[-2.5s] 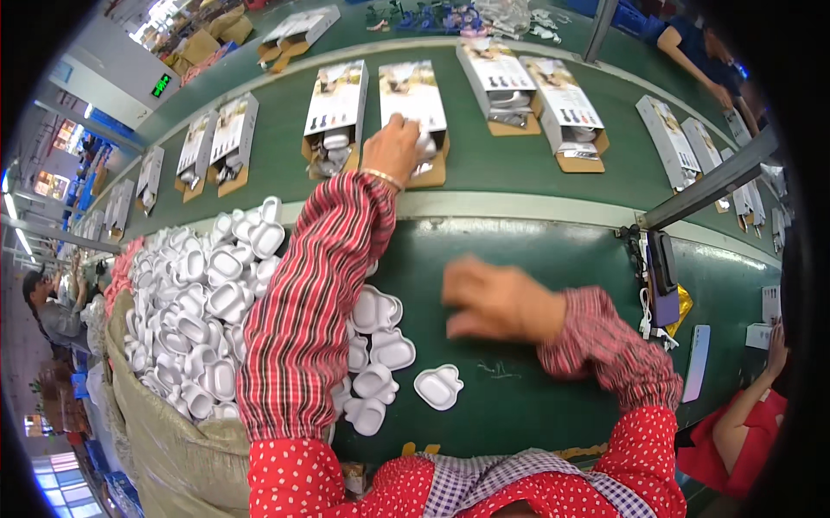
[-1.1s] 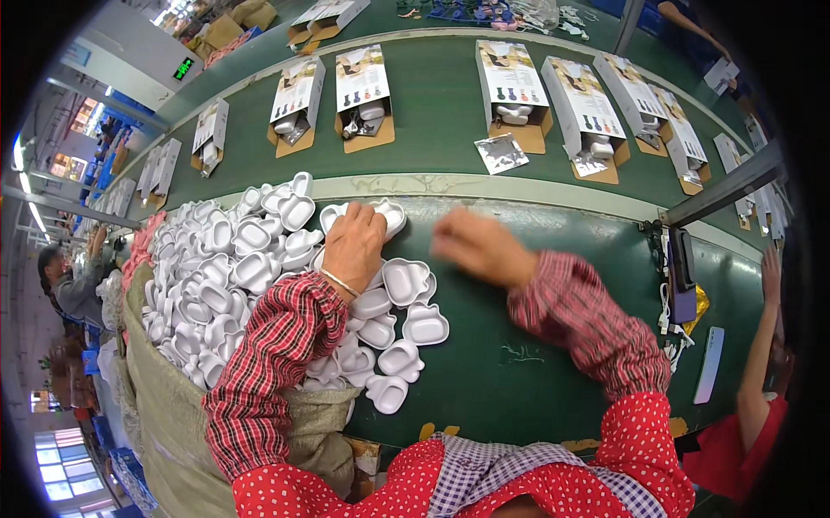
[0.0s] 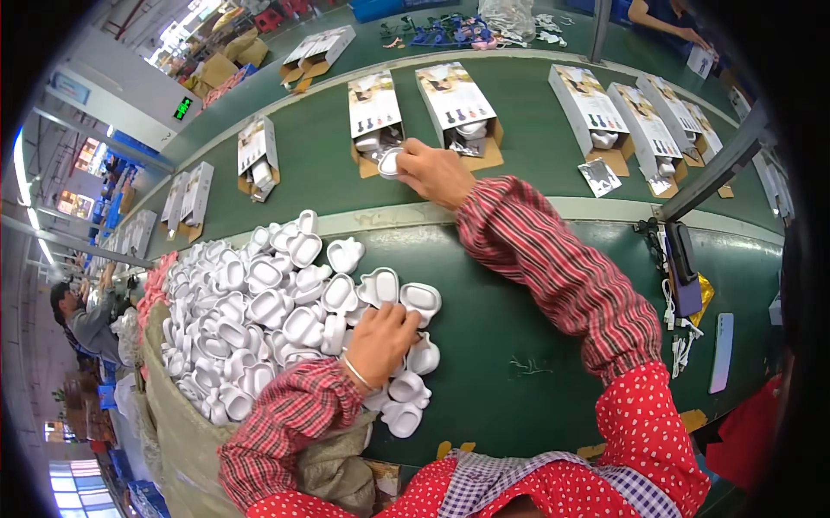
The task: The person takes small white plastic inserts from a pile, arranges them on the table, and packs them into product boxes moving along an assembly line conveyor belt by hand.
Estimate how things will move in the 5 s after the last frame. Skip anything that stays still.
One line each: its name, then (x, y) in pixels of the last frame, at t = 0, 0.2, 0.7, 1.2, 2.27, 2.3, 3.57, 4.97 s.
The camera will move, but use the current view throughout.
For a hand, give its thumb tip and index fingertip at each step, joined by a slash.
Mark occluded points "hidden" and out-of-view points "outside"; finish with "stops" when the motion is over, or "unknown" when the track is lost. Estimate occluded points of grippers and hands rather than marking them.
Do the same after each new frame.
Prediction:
white plastic insert: (390, 162) (380, 143) (383, 133) (383, 133) hidden hidden hidden hidden
white plastic insert: (419, 302) (419, 302) (354, 269) (277, 157) hidden hidden hidden hidden
white plastic insert: (421, 355) (421, 355) (365, 344) (331, 335) (281, 330) (282, 328) (257, 316) hidden
olive woven sack: (195, 447) (195, 447) (195, 447) (195, 447) (195, 447) (195, 447) (122, 422) (100, 401)
left hand: (417, 341)/(412, 324) (410, 333)/(404, 322) (348, 293)/(346, 288) (278, 178)/(278, 172) (151, 316)/(143, 314) (146, 319)/(140, 321) (173, 405)/(134, 367) (210, 437)/(219, 418)
right hand: (400, 177)/(405, 168) (397, 150)/(396, 142) (379, 352)/(363, 329) (341, 355)/(327, 335) (284, 345)/(259, 329) (286, 343)/(260, 328) (252, 333)/(240, 324) (215, 394)/(209, 374)

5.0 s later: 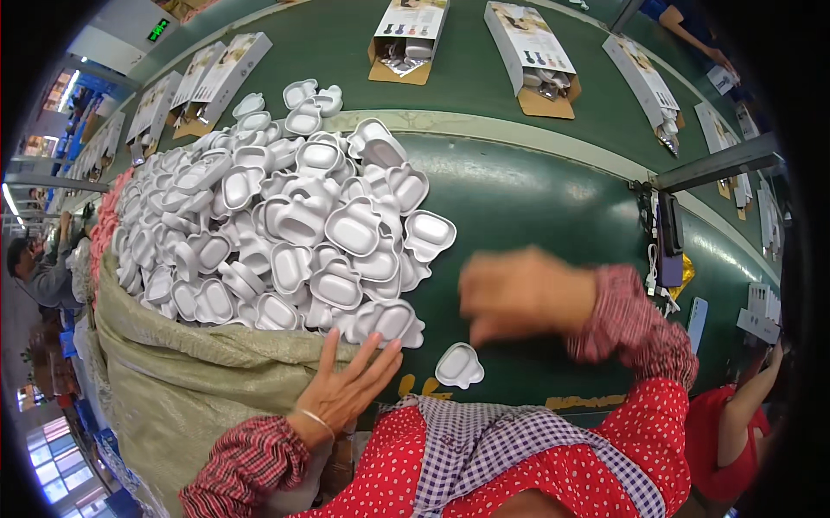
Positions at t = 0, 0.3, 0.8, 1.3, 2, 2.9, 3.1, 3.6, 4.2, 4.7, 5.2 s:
white plastic insert: (459, 366) (450, 332) (519, 135) hidden hidden hidden hidden hidden hidden hidden hidden
white plastic insert: hidden hidden (357, 73) (357, 73) (409, 53) (525, 105) (548, 158) (544, 198) (583, 124) hidden hidden
white plastic insert: hidden hidden hidden hidden hidden hidden (516, 129) (520, 146) (520, 146) (520, 146) (563, 98)
white plastic insert: hidden hidden hidden hidden hidden (509, 151) (510, 231) stops
olive woven sack: (207, 395) (208, 371) stops
left hand: (369, 384)/(396, 355) (396, 326)/(423, 294) (378, 345)/(404, 314) (546, 363)/(546, 352) (578, 346)/(578, 337) (578, 345)/(576, 337) (576, 344)/(576, 336) (573, 344)/(573, 336) stops
right hand: (486, 321)/(484, 297) (477, 359)/(464, 347) (530, 155)/(534, 149) (561, 69)/(555, 58) (436, 78)/(439, 71) (523, 110)/(532, 88) (536, 131)/(536, 114) (548, 223)/(555, 209) (576, 148)/(578, 144) (539, 145)/(539, 130) (559, 110)/(563, 107)

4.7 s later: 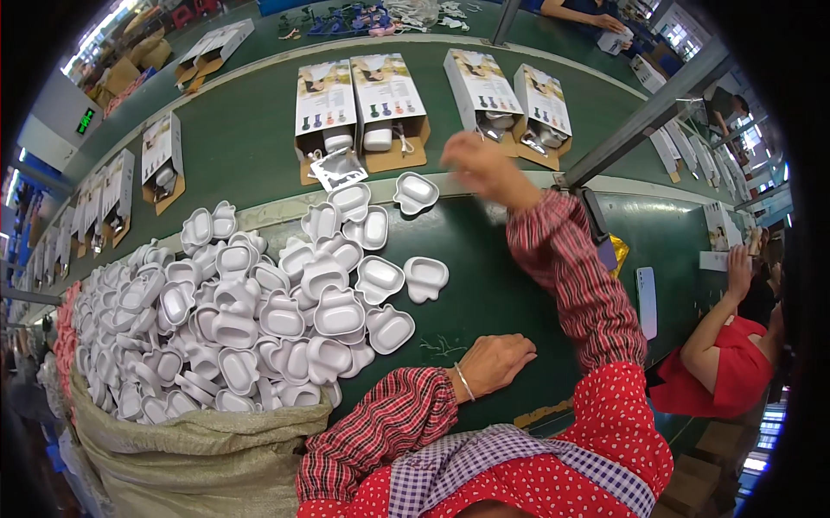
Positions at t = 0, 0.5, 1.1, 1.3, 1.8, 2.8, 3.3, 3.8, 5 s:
white plastic insert: (415, 192) (459, 126) (520, 128) (520, 128) hidden hidden hidden hidden hidden
white plastic insert: hidden hidden hidden hidden hidden (405, 202) (482, 135) (475, 109) hidden
white plastic insert: (349, 199) (349, 199) (349, 199) (349, 199) (349, 199) (349, 199) (349, 199) (349, 199) (418, 196)
silver foil packet: (337, 168) (337, 168) (445, 147) (533, 160) (533, 157) (563, 207) hidden hidden hidden
left hand: (531, 358)/(529, 352) (535, 357)/(534, 349) (532, 356)/(532, 348) (533, 356)/(534, 350) (532, 354)/(532, 347) (400, 222)/(399, 199) (479, 149)/(478, 142) (476, 115)/(472, 104) (425, 217)/(425, 202)
right hand: (454, 178)/(450, 164) (469, 134)/(473, 130) (462, 155)/(466, 152) (539, 162)/(531, 168) (537, 136)/(535, 158) (565, 231)/(571, 230) (567, 143)/(570, 136) (546, 213)/(546, 203) (453, 262)/(452, 244)

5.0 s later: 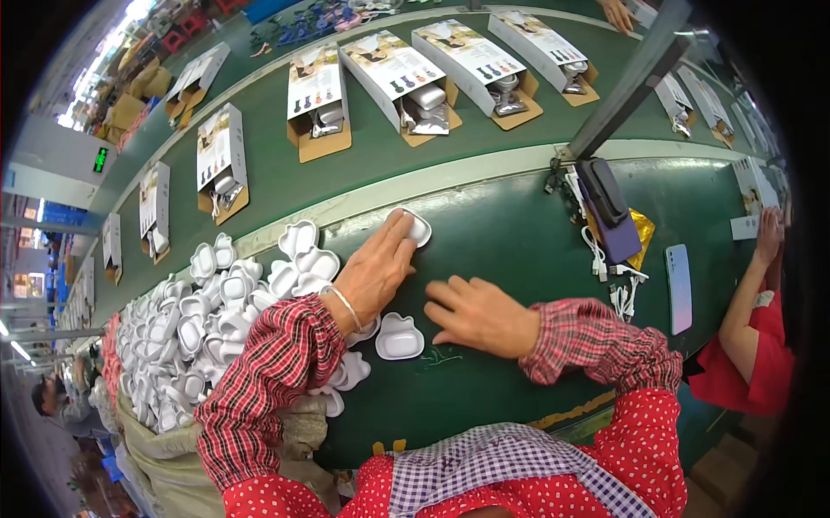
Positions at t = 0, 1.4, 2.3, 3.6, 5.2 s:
white plastic insert: (414, 228) (392, 146) hidden hidden hidden
white plastic insert: hidden hidden hidden (265, 340) (295, 294)
olive woven sack: (169, 466) (169, 466) (169, 466) (201, 500) (154, 471)
left hand: (410, 268)/(407, 250) (380, 170)/(385, 160) (310, 467)/(308, 460) (340, 484)/(337, 473) outside
right hand: (439, 335)/(438, 312) (440, 131)/(437, 120) (279, 334)/(271, 328) (294, 385)/(262, 379) (315, 299)/(314, 293)

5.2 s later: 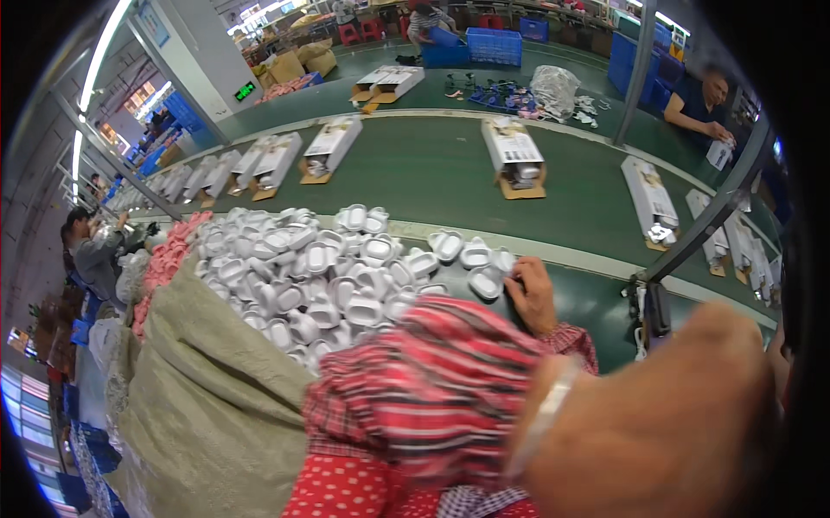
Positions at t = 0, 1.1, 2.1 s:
white plastic insert: (504, 263) (576, 186) hidden
left hand: outside/(656, 517) (562, 426)/(551, 426) (561, 439)/(551, 437)
right hand: (510, 275)/(517, 269) (574, 207)/(579, 192) (635, 199)/(639, 198)

